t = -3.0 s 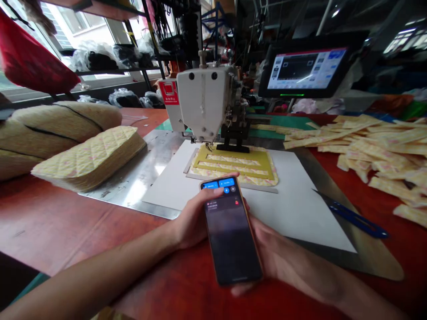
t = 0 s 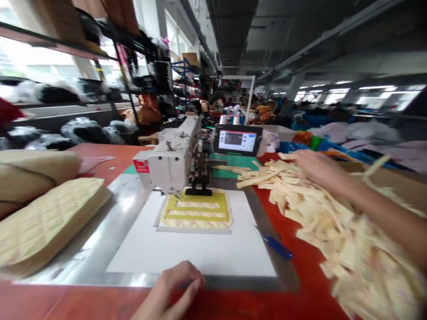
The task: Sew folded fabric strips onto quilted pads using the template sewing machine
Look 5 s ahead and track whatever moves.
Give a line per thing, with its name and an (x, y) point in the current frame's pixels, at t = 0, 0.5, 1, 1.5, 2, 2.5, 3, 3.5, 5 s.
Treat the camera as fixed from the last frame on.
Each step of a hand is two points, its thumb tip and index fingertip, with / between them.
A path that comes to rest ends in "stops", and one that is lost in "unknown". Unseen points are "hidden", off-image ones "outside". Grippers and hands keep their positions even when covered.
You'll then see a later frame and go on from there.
yellow fabric strip: hidden (207, 264) (205, 285) (207, 290) (211, 257) (205, 200) (201, 200) (204, 200) (204, 202)
left hand: (201, 278)/(202, 291) (203, 237)/(204, 237) (203, 234)/(202, 233) (203, 238)/(201, 240) (194, 223)/(190, 224) (162, 221)/(166, 221) (172, 213)/(180, 202) (172, 215)/(180, 205) (174, 214)/(176, 215)
right hand: (290, 161)/(287, 167) (198, 243)/(191, 252) (204, 235)/(204, 232) (208, 235)/(208, 238) (198, 218)/(199, 219) (181, 206)/(177, 214) (181, 207)/(169, 208) (185, 209)/(177, 207) (197, 206)/(194, 203)

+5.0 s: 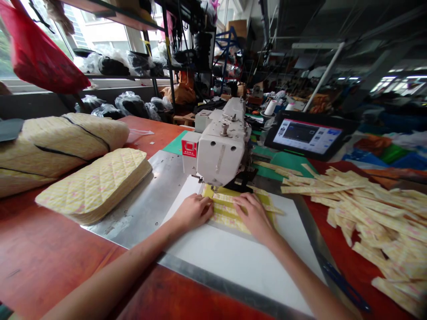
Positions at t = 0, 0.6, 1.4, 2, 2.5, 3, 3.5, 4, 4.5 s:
yellow fabric strip: (247, 203) (234, 201) (193, 190) (196, 191) (195, 190) (200, 187) (194, 182) stops
left hand: (212, 206)/(213, 206) (217, 227)/(225, 223) (204, 200)/(204, 200) (208, 203)/(205, 204) (209, 200)/(207, 201) (223, 200)/(222, 201) (212, 198)/(211, 198) (213, 201)/(218, 200) (205, 199)/(216, 197)
right hand: (237, 204)/(232, 200) (262, 219)/(247, 207) (206, 201)/(206, 202) (212, 199)/(212, 203) (212, 200)/(212, 201) (226, 197)/(226, 196) (228, 200)/(227, 202) (227, 200)/(227, 202) (222, 204)/(214, 200)

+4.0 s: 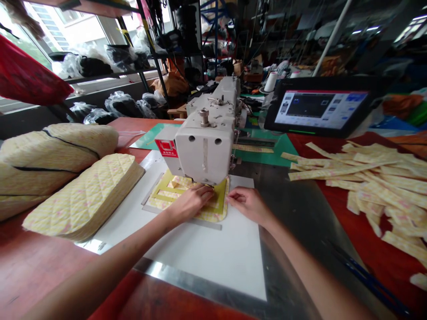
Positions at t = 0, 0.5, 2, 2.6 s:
left hand: (210, 200)/(216, 198) (201, 199)/(213, 195) (202, 193)/(210, 191) (198, 199)/(207, 198)
right hand: (226, 198)/(226, 200) (220, 202)/(211, 199) (228, 197)/(215, 193) (225, 210)/(219, 212)

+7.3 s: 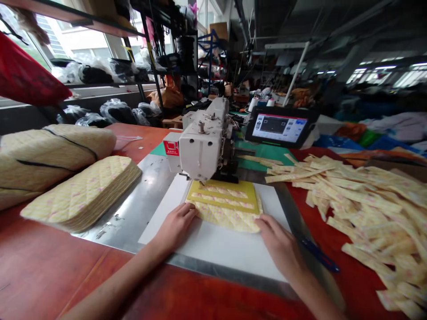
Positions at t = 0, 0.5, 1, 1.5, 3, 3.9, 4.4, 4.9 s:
yellow fabric strip: hidden hidden hidden hidden (283, 178) (233, 275) (233, 298) (243, 295)
yellow quilted pad: (223, 208) (223, 204) (222, 201) (221, 201) stops
left hand: (194, 214)/(198, 216) (194, 216)/(200, 211) (196, 218)/(200, 208) (191, 216)/(195, 214) (193, 218)/(195, 214) (226, 213)/(225, 211) (233, 231)/(229, 228) (232, 233)/(227, 231)
right hand: (266, 226)/(253, 220) (261, 225)/(254, 216) (254, 223)/(246, 218) (252, 226)/(246, 222) (290, 175)/(284, 174) (226, 235)/(227, 243) (232, 231)/(234, 228) (235, 229)/(234, 229)

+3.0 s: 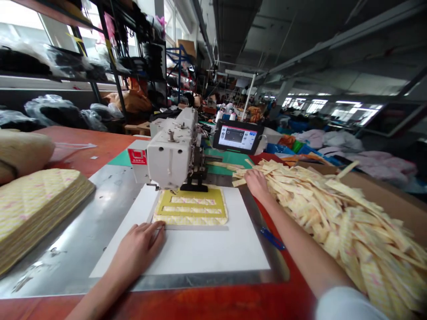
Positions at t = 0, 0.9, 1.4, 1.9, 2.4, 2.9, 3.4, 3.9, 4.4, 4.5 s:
yellow fabric strip: (246, 180) (206, 279) (207, 302) (216, 294) (223, 216) (206, 203) (203, 202) (206, 201) (206, 199) (204, 198)
left hand: (165, 231)/(167, 226) (198, 218)/(198, 217) (206, 234)/(202, 233) (205, 236)/(200, 236) (192, 237)/(187, 232) (154, 247)/(160, 243) (169, 212)/(176, 206) (173, 212)/(178, 206) (174, 207)/(176, 208) (172, 206)/(174, 206)
right hand: (250, 177)/(246, 177) (199, 240)/(200, 249) (205, 235)/(206, 232) (207, 233)/(206, 233) (195, 211)/(190, 211) (181, 205)/(171, 207) (182, 206)/(169, 203) (188, 210)/(177, 203) (192, 207)/(179, 198) (190, 206)/(178, 197)

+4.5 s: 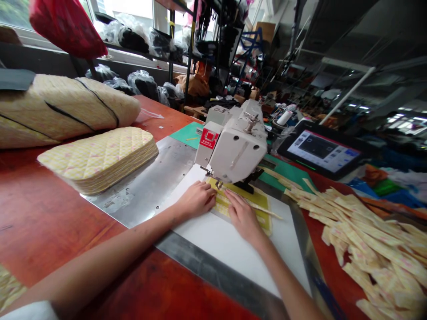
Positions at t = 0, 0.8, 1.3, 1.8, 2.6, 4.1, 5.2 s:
yellow fabric strip: (252, 204) (249, 205) (236, 201) (214, 186) (205, 182) (200, 177) (206, 177)
left hand: (216, 197)/(216, 197) (216, 205)/(218, 203) (226, 214)/(223, 219) (229, 205)/(233, 196) (210, 196)/(206, 195) (206, 192)/(206, 193) (215, 192)/(221, 194)
right hand: (232, 205)/(222, 190) (237, 207)/(233, 197) (262, 218)/(254, 208) (226, 200)/(224, 196) (214, 195)/(214, 195) (237, 191)/(230, 195) (233, 191)/(227, 199)

